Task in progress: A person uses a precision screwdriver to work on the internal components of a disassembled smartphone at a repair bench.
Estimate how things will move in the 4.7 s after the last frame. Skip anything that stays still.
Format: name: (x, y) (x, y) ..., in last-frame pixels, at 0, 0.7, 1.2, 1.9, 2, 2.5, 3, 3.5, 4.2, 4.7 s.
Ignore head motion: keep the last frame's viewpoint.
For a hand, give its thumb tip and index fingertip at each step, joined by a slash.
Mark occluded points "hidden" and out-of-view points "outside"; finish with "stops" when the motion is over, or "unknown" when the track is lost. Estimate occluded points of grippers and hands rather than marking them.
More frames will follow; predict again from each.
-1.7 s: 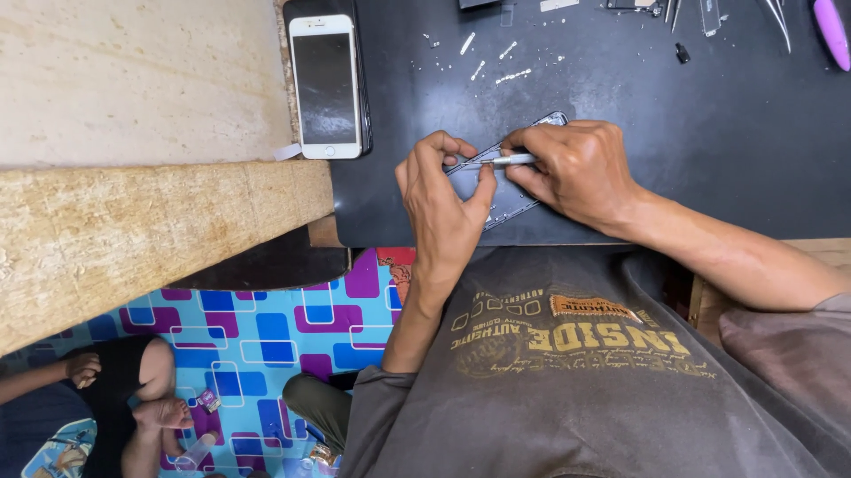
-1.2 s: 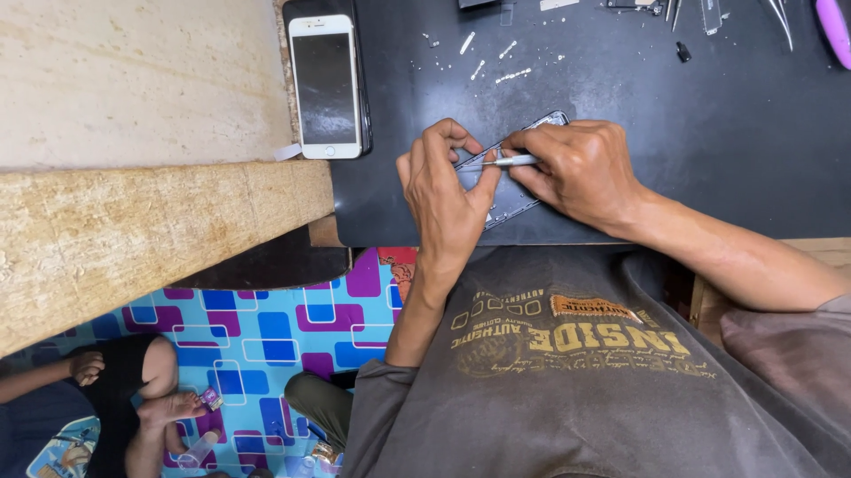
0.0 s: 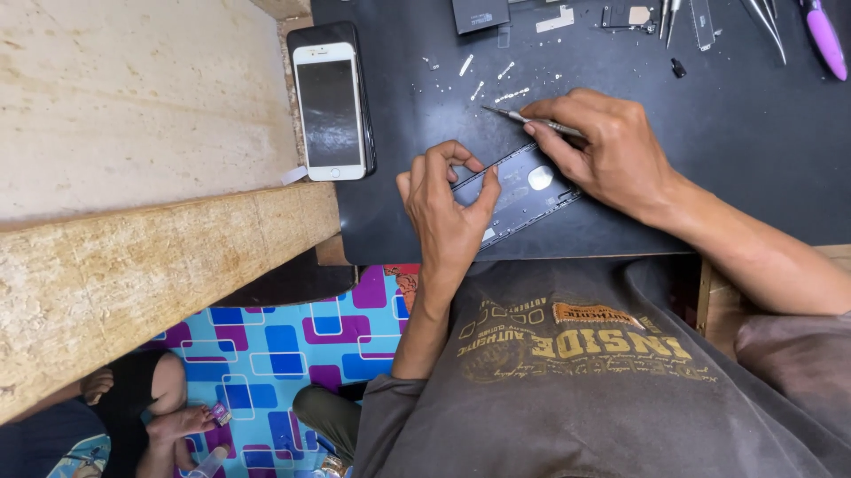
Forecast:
silver precision screwdriver: (535, 122) (534, 122) (536, 124) (540, 131) (543, 131) (551, 129) (555, 131) (555, 132) (560, 193) (571, 194)
left hand: (492, 170)/(470, 167) (492, 169)/(470, 166) (491, 170)/(469, 161) (491, 170)/(469, 162) (491, 169)/(469, 162) (492, 168)/(470, 161) (493, 169)/(471, 161) (492, 169)/(472, 166) (493, 167)/(482, 157) (494, 165)/(494, 156)
right hand: (529, 128)/(525, 116) (530, 128)/(526, 115) (528, 123)/(521, 117) (532, 130)/(525, 123) (537, 130)/(530, 124) (547, 128)/(541, 123) (547, 130)/(542, 124) (551, 134)/(547, 125) (555, 194)/(561, 188) (562, 196)/(565, 189)

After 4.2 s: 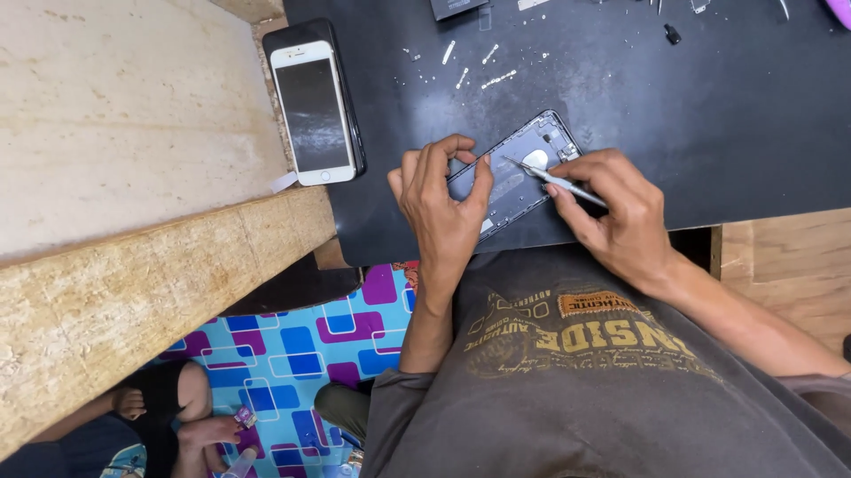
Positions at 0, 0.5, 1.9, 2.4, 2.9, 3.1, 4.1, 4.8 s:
opened gray smartphone housing: (513, 174) (515, 175) (534, 164) stops
left hand: (483, 160)/(470, 151) (484, 158)/(483, 149) (497, 153)/(502, 143) stops
right hand: (549, 183)/(555, 176) (557, 184)/(560, 177) (556, 167)/(556, 158) (557, 169)/(557, 160) (553, 169)/(552, 161) stops

